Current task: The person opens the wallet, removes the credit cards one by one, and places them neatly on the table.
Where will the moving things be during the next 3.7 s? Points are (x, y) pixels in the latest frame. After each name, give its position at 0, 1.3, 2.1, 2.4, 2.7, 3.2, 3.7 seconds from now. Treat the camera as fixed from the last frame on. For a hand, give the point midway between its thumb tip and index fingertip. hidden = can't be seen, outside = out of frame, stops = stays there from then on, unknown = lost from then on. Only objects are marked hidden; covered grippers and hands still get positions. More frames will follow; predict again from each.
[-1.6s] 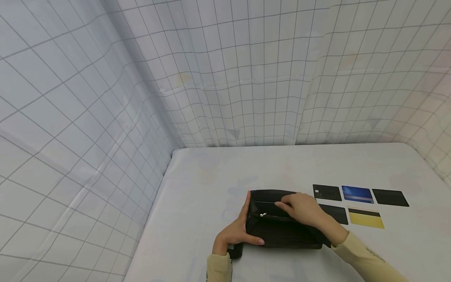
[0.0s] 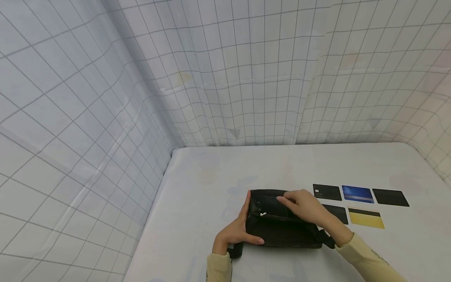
plain black card: (275, 205) (283, 198) (310, 187) (330, 186) (350, 185) (380, 193) (403, 209)
right hand: (276, 204) (289, 196) (320, 188) (340, 186) (361, 185) (389, 191) (408, 202)

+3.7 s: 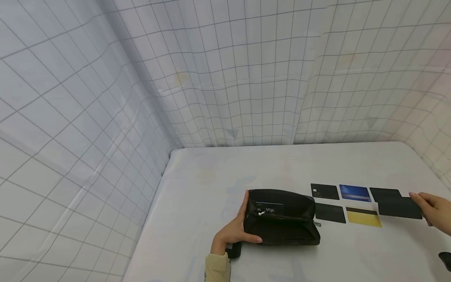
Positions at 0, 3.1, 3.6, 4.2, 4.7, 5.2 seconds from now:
plain black card: (400, 208) hidden hidden (397, 220) stops

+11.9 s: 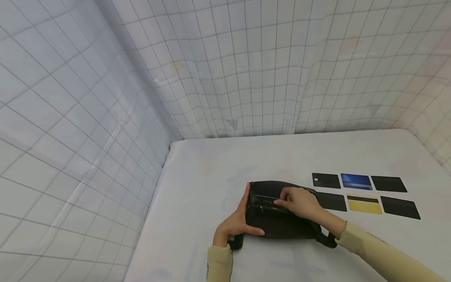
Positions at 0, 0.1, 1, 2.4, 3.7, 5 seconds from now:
black VIP card: (268, 202) (268, 202) (271, 201) (282, 198) (307, 188) (338, 200)
right hand: (271, 203) (271, 202) (274, 201) (284, 198) (312, 184) (344, 194)

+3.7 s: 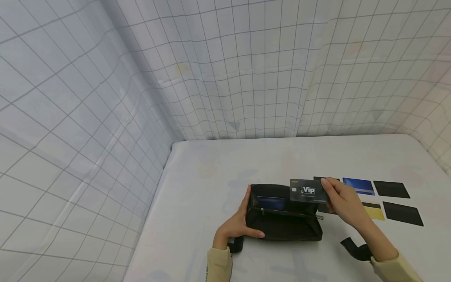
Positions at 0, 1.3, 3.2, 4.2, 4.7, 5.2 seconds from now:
black VIP card: (309, 191) (340, 205) (348, 231) (347, 234) stops
right hand: (313, 188) (346, 198) (350, 222) (349, 230) stops

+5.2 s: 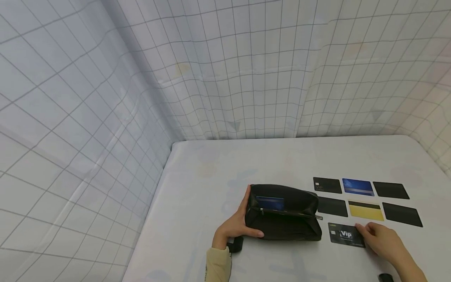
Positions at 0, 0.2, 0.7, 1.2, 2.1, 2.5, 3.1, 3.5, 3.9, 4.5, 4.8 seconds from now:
right hand: (351, 232) (352, 232) (350, 231) (318, 205) (276, 199) (271, 200) (272, 202) (273, 203) (273, 200) stops

